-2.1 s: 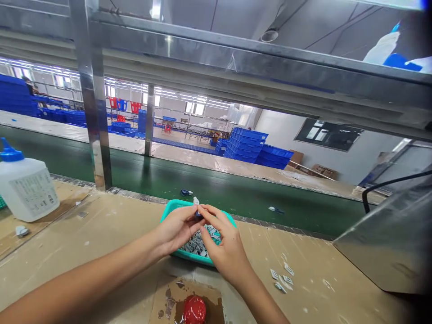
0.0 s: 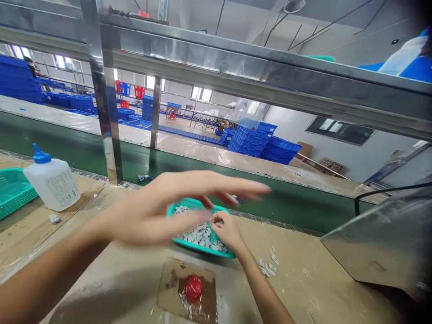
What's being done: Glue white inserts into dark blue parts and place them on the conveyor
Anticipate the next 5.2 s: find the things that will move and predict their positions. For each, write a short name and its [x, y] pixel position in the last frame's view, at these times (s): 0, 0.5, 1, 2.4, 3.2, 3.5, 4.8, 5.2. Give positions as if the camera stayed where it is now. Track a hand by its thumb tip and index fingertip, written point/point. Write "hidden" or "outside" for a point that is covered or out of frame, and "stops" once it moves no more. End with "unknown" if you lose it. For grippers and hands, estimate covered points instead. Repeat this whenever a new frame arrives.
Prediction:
dark blue part with white tip: [143, 178] [153, 180] [201, 247] [199, 227] [204, 243] [197, 241] [198, 220] [190, 210]
small white insert: hidden [242, 251] [218, 250] [212, 303] [236, 272] [234, 266] [200, 230] hidden

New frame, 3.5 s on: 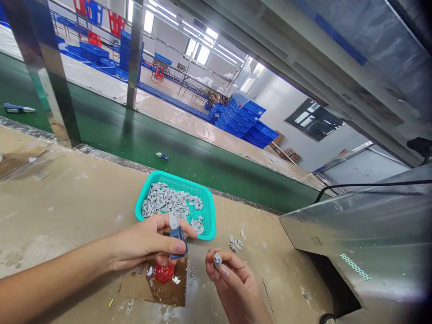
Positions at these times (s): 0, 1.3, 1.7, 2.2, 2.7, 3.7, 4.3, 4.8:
dark blue part with white tip: [177, 238] [182, 213] [172, 200] [125, 167] [80, 134] stops
dark blue part with white tip: [162, 157] [162, 157] [162, 157] [162, 157] [122, 142] [155, 259] [158, 234] [170, 226]
small white insert: [217, 260] [181, 217] hidden hidden hidden hidden hidden hidden
small white insert: hidden hidden hidden hidden [228, 244] hidden [187, 277] [185, 276]
left hand: [189, 249]/[191, 235] [189, 219]/[193, 214] [177, 200]/[179, 206] [147, 148]/[143, 147] [121, 140]/[118, 136] [187, 248]/[177, 251] [169, 225]/[178, 210] [172, 217]/[178, 205]
right hand: [220, 264]/[215, 260] [204, 230]/[201, 220] [197, 215]/[184, 210] [198, 206]/[188, 204] [228, 242]/[223, 235] [192, 260]/[184, 256] [197, 283]/[190, 284] [193, 280]/[184, 282]

